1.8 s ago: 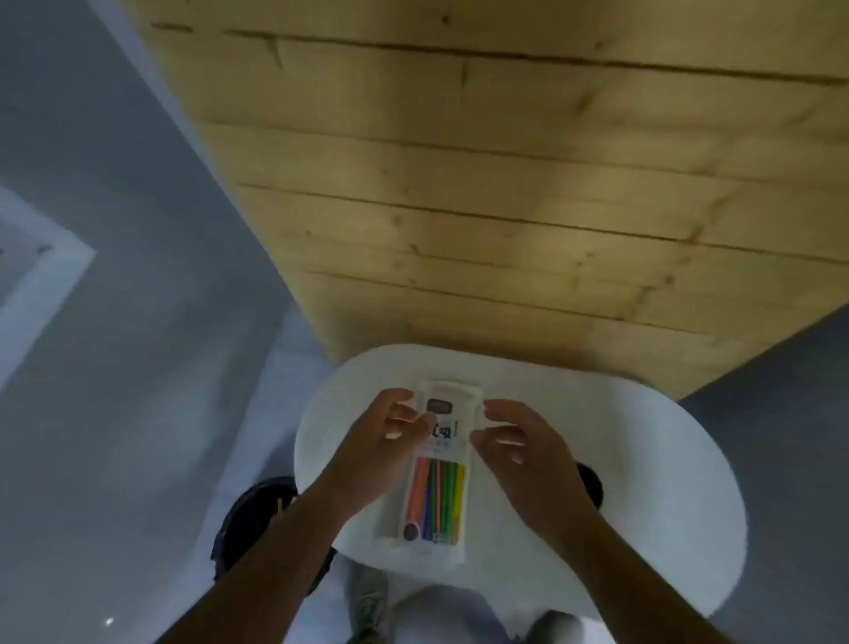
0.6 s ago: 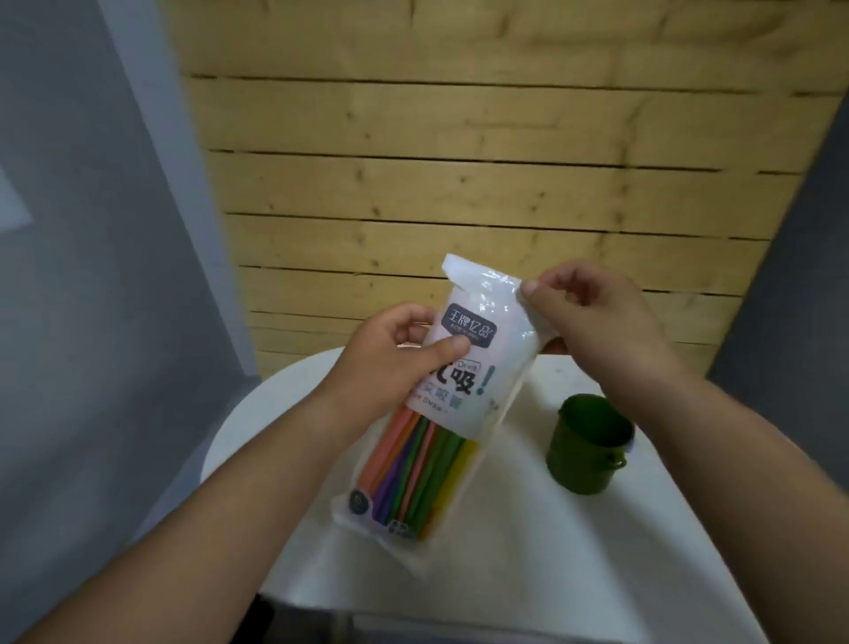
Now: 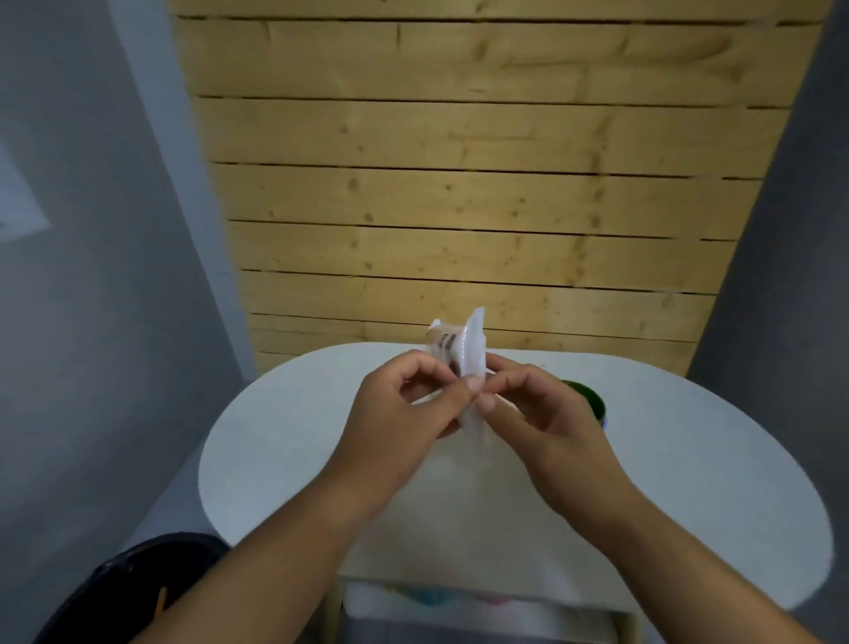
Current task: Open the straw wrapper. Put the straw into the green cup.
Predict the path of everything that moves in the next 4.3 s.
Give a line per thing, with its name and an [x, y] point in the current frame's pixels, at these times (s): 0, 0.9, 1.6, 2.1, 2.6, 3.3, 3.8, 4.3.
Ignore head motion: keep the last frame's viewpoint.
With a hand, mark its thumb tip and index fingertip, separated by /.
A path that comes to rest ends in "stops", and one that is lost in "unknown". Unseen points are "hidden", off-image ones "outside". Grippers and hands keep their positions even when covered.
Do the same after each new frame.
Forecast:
plastic packet of colored straws: [462, 365] [453, 387] [456, 381] [461, 376] [424, 387] [409, 334] [368, 373] [358, 368]
left hand: [473, 379]/[461, 385] [457, 402]/[464, 400] [433, 388]/[442, 396] [462, 397]/[456, 407] [385, 356]/[441, 357] [497, 380]/[485, 345] [446, 378]/[437, 355] [435, 372]/[430, 347]
right hand: [482, 400]/[476, 402] [461, 414]/[459, 421] [495, 394]/[487, 406] [504, 382]/[486, 346] [528, 386]/[497, 369] [541, 382]/[507, 390] [525, 388]/[521, 391] [539, 381]/[535, 381]

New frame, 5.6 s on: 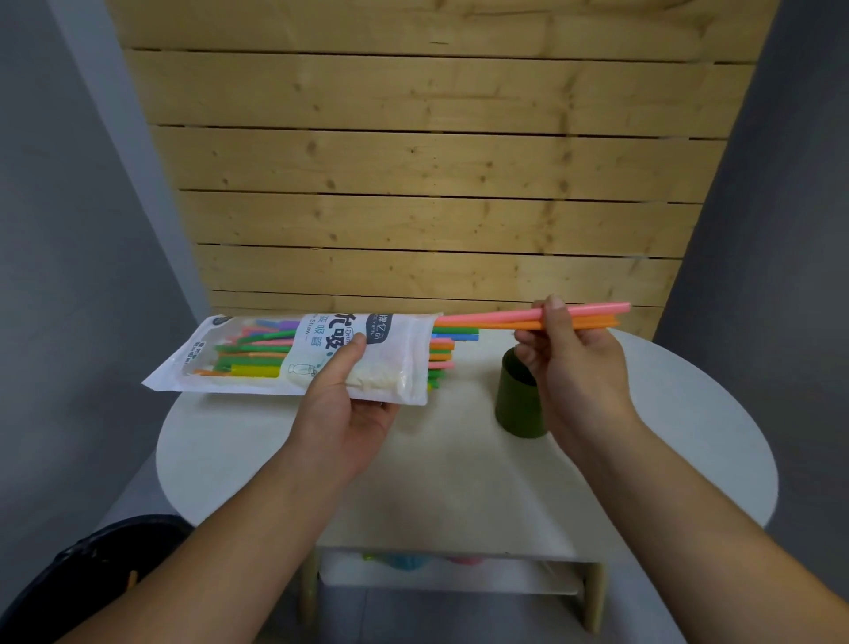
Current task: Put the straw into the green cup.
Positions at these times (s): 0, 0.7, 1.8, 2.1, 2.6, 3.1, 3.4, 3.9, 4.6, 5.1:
plastic packet of colored straws: [302, 355] [316, 361] [331, 363] [326, 365] [300, 359] [227, 367] [220, 368] [260, 359] [321, 360] [320, 354]
bunch of pink and orange straws: [491, 320] [706, 339] [673, 336] [602, 353] [583, 344] stops
yellow straw: hidden [489, 332] [462, 352] [462, 352] [462, 352] [447, 348] [445, 367] [517, 259] [610, 348] [607, 346]
left hand: [374, 335]/[367, 324] [395, 343]/[386, 335] [409, 354]/[399, 343] [404, 357]/[396, 343] [377, 348]/[371, 334] [304, 348]/[291, 336] [296, 346]/[284, 334] [342, 337]/[327, 324] [401, 352]/[388, 336] [401, 355]/[393, 335]
right hand: [554, 298]/[530, 311] [787, 311]/[754, 331] [721, 299]/[691, 320] [597, 319]/[593, 339] [503, 366]/[508, 387] [441, 363]/[461, 337] [430, 358]/[436, 354] [522, 253]/[519, 270] [591, 358]/[605, 372] [500, 374]/[501, 366]

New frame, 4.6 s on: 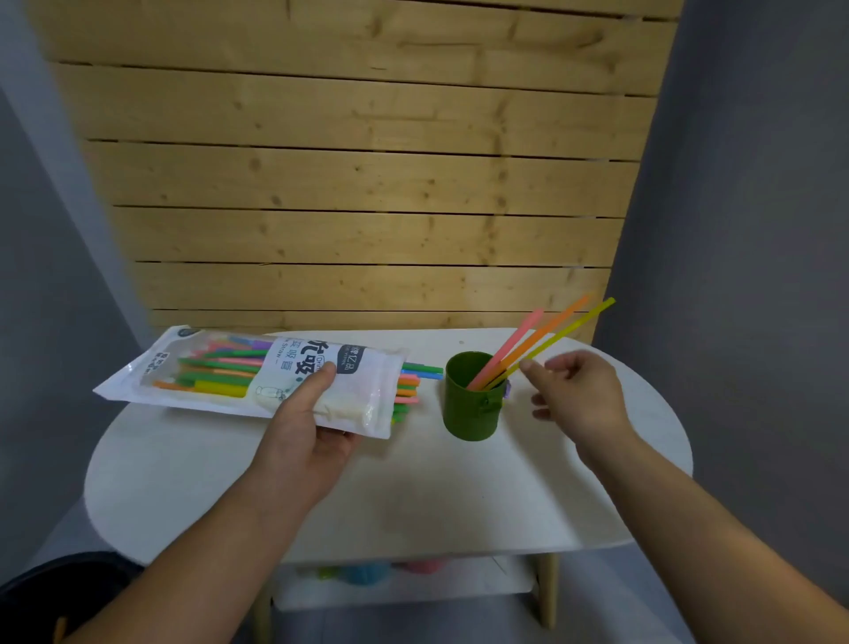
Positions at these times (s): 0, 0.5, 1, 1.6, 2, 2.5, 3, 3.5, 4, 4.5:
plastic packet of colored straws: [261, 374] [259, 369] [253, 377] [250, 379] [240, 388] [242, 387] [257, 386] [236, 382] [226, 385] [236, 369]
yellow straw: [537, 351] [507, 352] stops
bunch of blue, green and purple straws: hidden [335, 356] [344, 362] [403, 363] [453, 359] [572, 358] [620, 364] [588, 352] [529, 347] [530, 353]
left hand: [343, 363]/[332, 348] [340, 366]/[336, 346] [333, 366]/[325, 348] [327, 362]/[318, 343] [320, 366]/[308, 353] [326, 362]/[314, 355] [339, 363]/[330, 354] [318, 357]/[309, 347] [312, 361]/[301, 351] [322, 359]/[311, 341]
right hand: [524, 361]/[538, 373] [437, 379]/[438, 371] [446, 363]/[451, 361] [422, 353]/[414, 361] [471, 338]/[458, 341] [584, 335]/[569, 342] [630, 337]/[616, 349] [586, 327]/[580, 337] [516, 338]/[534, 337] [488, 349]/[466, 375]

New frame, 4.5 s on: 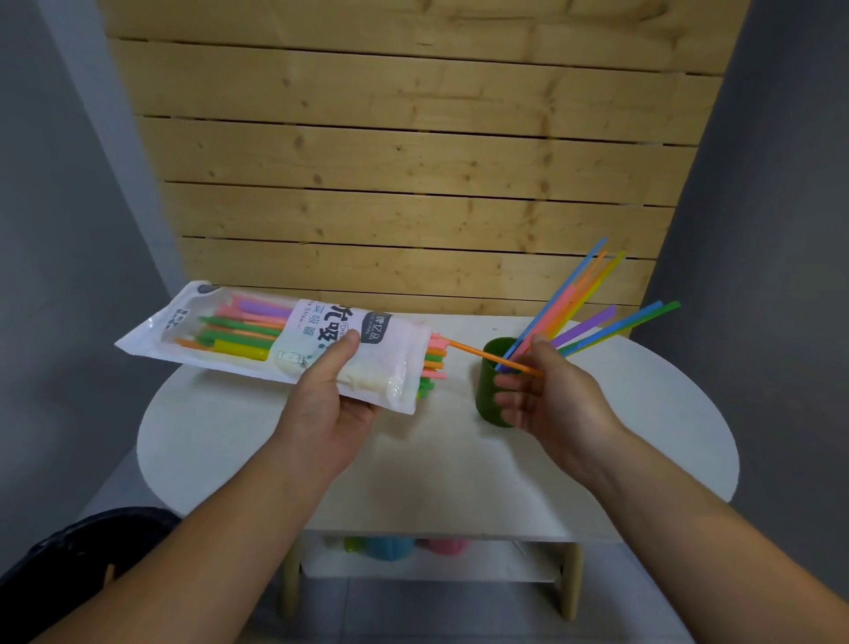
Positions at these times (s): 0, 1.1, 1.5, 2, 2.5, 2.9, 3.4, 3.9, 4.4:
plastic packet of colored straws: [283, 340] [297, 356] [290, 353] [294, 353] [287, 351] [292, 358] [268, 361] [270, 361] [306, 358]
bunch of orange, pink and green straws: hidden [411, 348] [429, 344] [431, 350] [427, 341] [455, 344] [534, 330] [616, 339] [646, 338]
left hand: [365, 334]/[353, 316] [378, 345]/[366, 330] [371, 339]/[360, 324] [374, 342]/[362, 326] [368, 336]/[358, 321] [368, 344]/[355, 330] [344, 341]/[336, 335] [349, 341]/[339, 335] [385, 352]/[373, 340]
right hand: [531, 333]/[505, 359] [504, 342]/[497, 350] [507, 342]/[506, 341] [517, 342]/[511, 345] [527, 322]/[505, 342] [507, 317]/[488, 331] [582, 302]/[568, 313] [672, 312]/[656, 328] [690, 303]/[670, 324]

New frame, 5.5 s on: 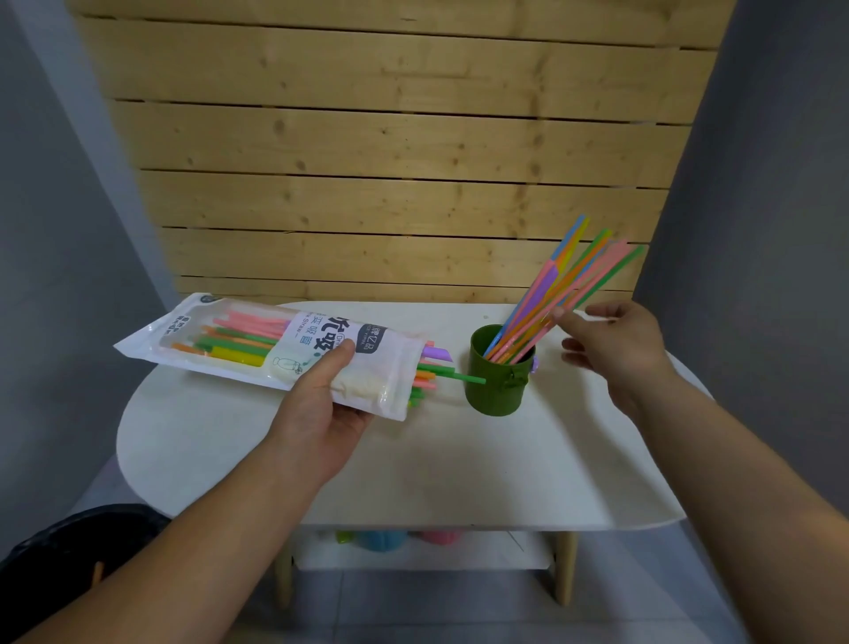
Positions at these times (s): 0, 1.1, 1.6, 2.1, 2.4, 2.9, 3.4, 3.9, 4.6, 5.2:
plastic packet of colored straws: [279, 348] [290, 339] [285, 341] [280, 339] [257, 340] [278, 347] [244, 357] [271, 352] [289, 350] [287, 349]
bunch of purple, green and pink straws: hidden [362, 335] [390, 341] [416, 346] [400, 328] [427, 331] [527, 315] [648, 313] [599, 311] [577, 309]
left hand: [360, 343]/[356, 330] [372, 340]/[365, 320] [366, 337]/[355, 317] [360, 333]/[351, 315] [338, 320]/[329, 308] [355, 331]/[352, 314] [326, 330]/[322, 324] [354, 335]/[344, 321] [369, 340]/[362, 327] [364, 342]/[358, 326]
right hand: [553, 306]/[579, 314] [458, 353]/[454, 355] [462, 346]/[460, 349] [501, 308]/[492, 335] [489, 324]/[472, 351] [468, 310]/[457, 316] [566, 291]/[555, 298] [692, 285]/[676, 296] [599, 279]/[603, 285] [557, 292]/[560, 303]

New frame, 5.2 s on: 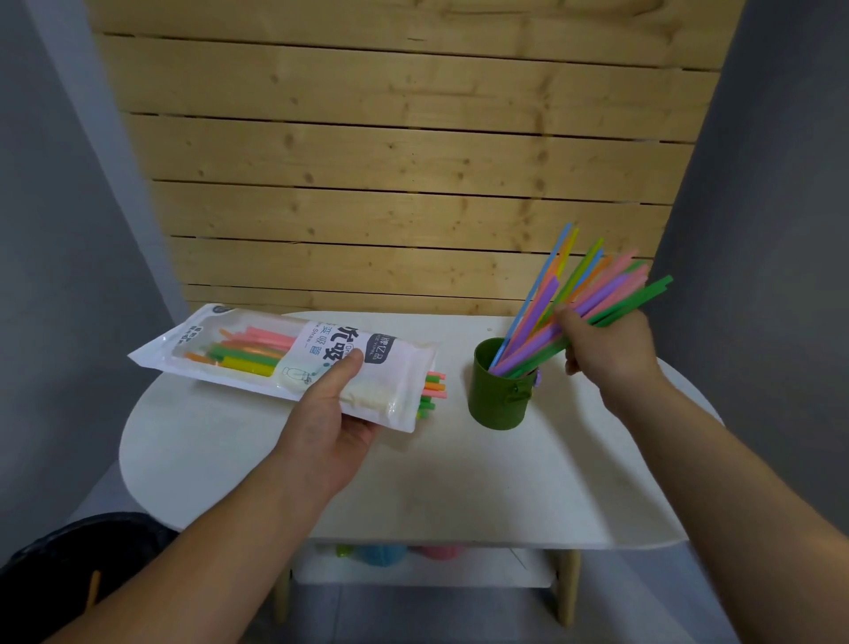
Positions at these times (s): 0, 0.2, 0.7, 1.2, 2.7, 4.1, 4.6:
plastic packet of colored straws: [292, 360] [289, 361] [287, 356] [289, 357] [287, 348] [264, 352] [271, 358]
bunch of purple, green and pink straws: [581, 324] [581, 328] [574, 339] [580, 332] [570, 338] stops
small bunch of pink, orange and green straws: hidden hidden hidden hidden [354, 356] [393, 360] [423, 354]
left hand: [368, 353]/[362, 337] [366, 353]/[362, 338] [366, 349]/[359, 334] [365, 350]/[356, 333] [372, 350]/[363, 330] [352, 336]/[343, 323] [355, 341]/[342, 327]
right hand: [561, 307]/[564, 318] [554, 309]/[561, 312] [532, 352]/[554, 358] [562, 318]/[564, 321] [453, 384]/[451, 385] [435, 378]/[434, 374] [476, 336]/[460, 337]

